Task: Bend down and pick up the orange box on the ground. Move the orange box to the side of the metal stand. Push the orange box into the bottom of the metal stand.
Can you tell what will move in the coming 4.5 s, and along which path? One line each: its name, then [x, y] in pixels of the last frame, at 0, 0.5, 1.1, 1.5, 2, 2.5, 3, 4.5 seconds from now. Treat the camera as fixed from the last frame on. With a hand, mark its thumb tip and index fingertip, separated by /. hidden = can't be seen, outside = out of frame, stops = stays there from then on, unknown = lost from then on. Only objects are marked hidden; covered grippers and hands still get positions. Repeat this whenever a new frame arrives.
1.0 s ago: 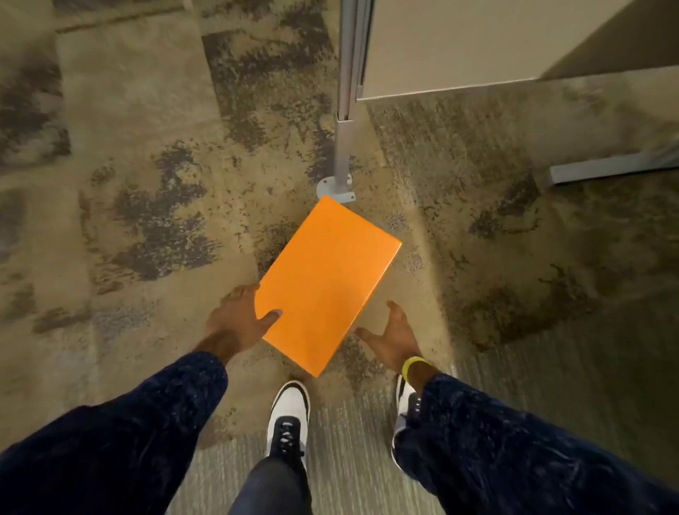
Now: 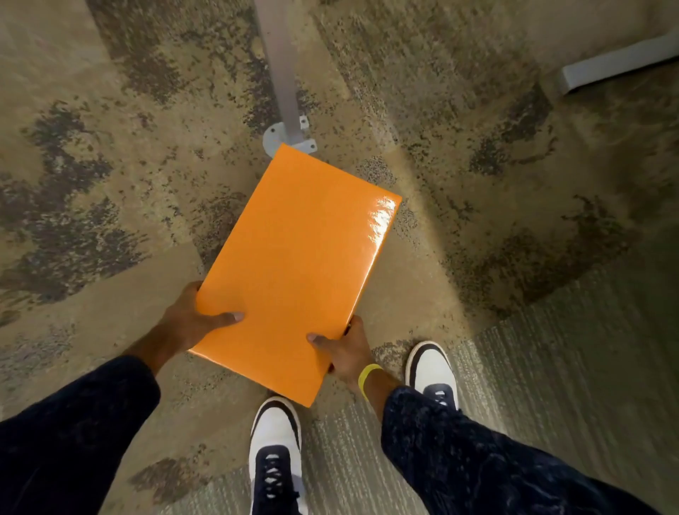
orange box: [299, 272] [425, 264] [594, 209] [627, 168] [638, 153] [643, 153] outside [650, 142]
left hand: [242, 314]/[207, 286] [365, 296]/[330, 260] [523, 225]/[487, 197] [566, 163]/[541, 141] [587, 146]/[569, 123] [582, 150]/[570, 115] [616, 155]/[626, 101] [576, 151]/[562, 133]
right hand: [308, 335]/[333, 318] [439, 335]/[461, 323] [602, 283]/[603, 278] [625, 230]/[618, 230] [633, 205]/[628, 210] [630, 203]/[631, 210] [650, 196]/outside [610, 206]/[628, 217]

